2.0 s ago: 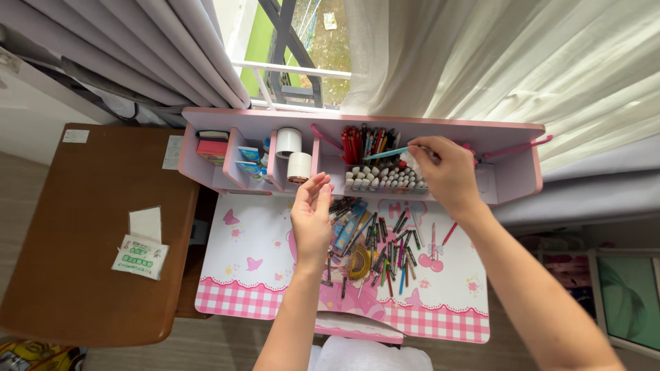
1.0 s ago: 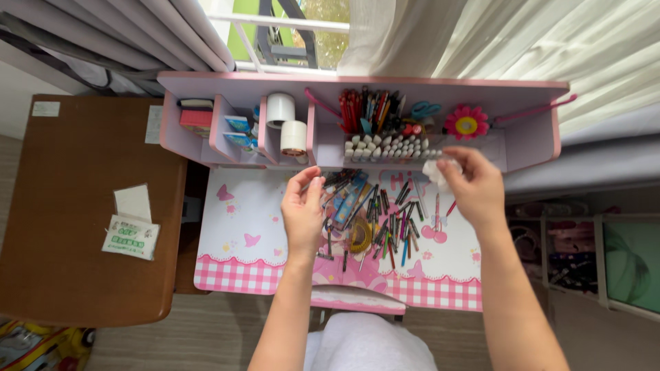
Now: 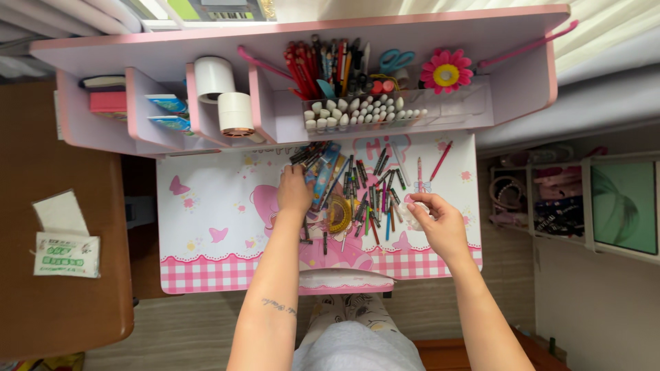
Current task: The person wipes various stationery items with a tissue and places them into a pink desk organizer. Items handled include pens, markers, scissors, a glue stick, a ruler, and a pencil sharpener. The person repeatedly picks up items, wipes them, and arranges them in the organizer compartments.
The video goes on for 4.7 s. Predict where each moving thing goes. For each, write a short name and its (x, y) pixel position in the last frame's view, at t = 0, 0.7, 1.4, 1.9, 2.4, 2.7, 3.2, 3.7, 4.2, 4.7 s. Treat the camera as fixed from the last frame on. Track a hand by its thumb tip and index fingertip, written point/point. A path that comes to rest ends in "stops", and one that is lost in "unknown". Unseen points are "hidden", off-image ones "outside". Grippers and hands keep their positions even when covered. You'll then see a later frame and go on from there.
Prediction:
crumpled white tissue: (415, 201) (408, 211) (387, 195) (416, 185) (475, 137) (441, 166) (429, 188) (412, 190) (374, 206) (546, 167)
clear plastic ruler: hidden (313, 179) (381, 167) (433, 179) (459, 187) (446, 185) (422, 190) (397, 188) (392, 142) (504, 125)
left hand: (313, 184)/(303, 171) (314, 187)/(309, 185) (381, 210)/(373, 204) (421, 230)/(410, 225) (438, 245)/(424, 239) (429, 238)/(416, 232) (420, 192)/(410, 167) (425, 141)/(416, 137) (406, 72)/(403, 84) (472, 124)/(461, 119)
right hand: (411, 206)/(412, 198) (409, 210)/(417, 201) (403, 202)/(387, 193) (430, 187)/(418, 175) (501, 131)/(485, 123) (459, 165)/(446, 157) (419, 201)/(408, 188) (398, 204)/(391, 190) (380, 214)/(371, 202) (542, 152)/(531, 116)

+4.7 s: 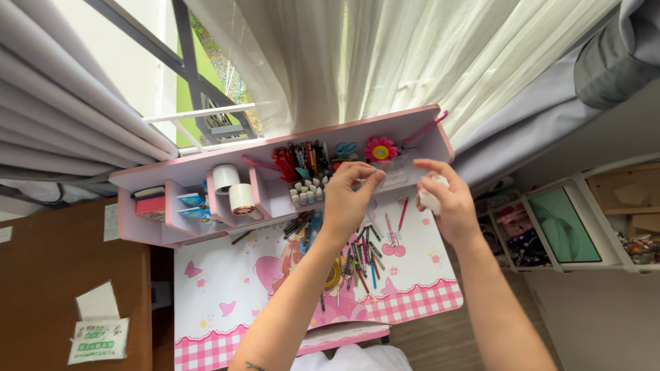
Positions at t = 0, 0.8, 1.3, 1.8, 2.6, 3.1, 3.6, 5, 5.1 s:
crumpled white tissue: (432, 193) (459, 130) (453, 125) (420, 127) (410, 137) (418, 197) (348, 241) (331, 292) (329, 293)
clear plastic ruler: (397, 173) (419, 139) (419, 133) (404, 136) (395, 136) stops
blue cartoon-patterned ruler: (308, 233) (308, 233) (308, 233) (308, 233) (308, 233) (308, 233) (308, 233) (299, 258) (295, 255)
left hand: (380, 176)/(376, 174) (393, 141)/(399, 127) (380, 151)/(380, 146) (368, 148)/(370, 139) (369, 151)/(371, 134) (349, 182)/(342, 170) (279, 239)/(271, 227) (292, 289)/(282, 275) (294, 287)/(297, 276)
right hand: (425, 184)/(416, 167) (445, 126)/(443, 121) (438, 120)/(437, 115) (413, 127)/(406, 122) (403, 130)/(403, 122) (408, 189)/(410, 186) (334, 240)/(343, 232) (315, 281)/(316, 283) (311, 281)/(313, 282)

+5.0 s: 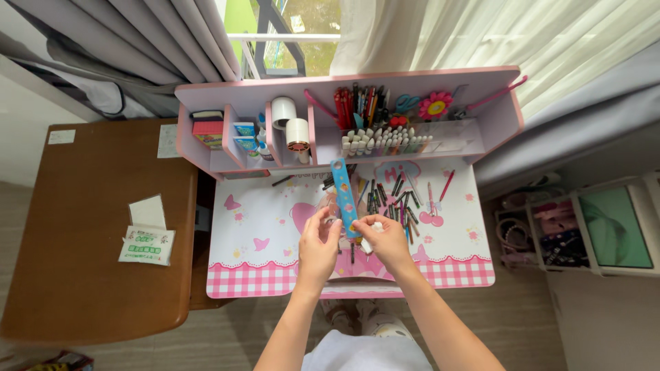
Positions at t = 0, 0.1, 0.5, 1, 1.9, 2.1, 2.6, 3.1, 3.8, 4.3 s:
crumpled white tissue: (371, 236) (373, 233) (375, 221) (377, 190) (358, 210) (365, 210) (376, 211) (368, 211) (376, 204) (422, 126)
blue cartoon-patterned ruler: (344, 198) (344, 192) (349, 174) (349, 170) (370, 170) (374, 170) (398, 169) (373, 171) (388, 167) (424, 143)
left hand: (337, 223)/(327, 210) (340, 221)/(341, 213) (344, 222)/(347, 220) (346, 219)/(349, 219) (347, 218)/(349, 220) (352, 219)/(355, 219) (368, 220)/(362, 224) (353, 221)/(352, 226) (370, 217)/(365, 225) (404, 193)/(396, 202)
right hand: (357, 223)/(357, 226) (357, 219)/(357, 221) (366, 207)/(363, 205) (387, 194)/(383, 176) (387, 205)/(357, 198) (391, 199)/(363, 199) (377, 207)/(369, 200) (394, 195)/(365, 185) (380, 193)/(374, 180) (431, 110)/(422, 102)

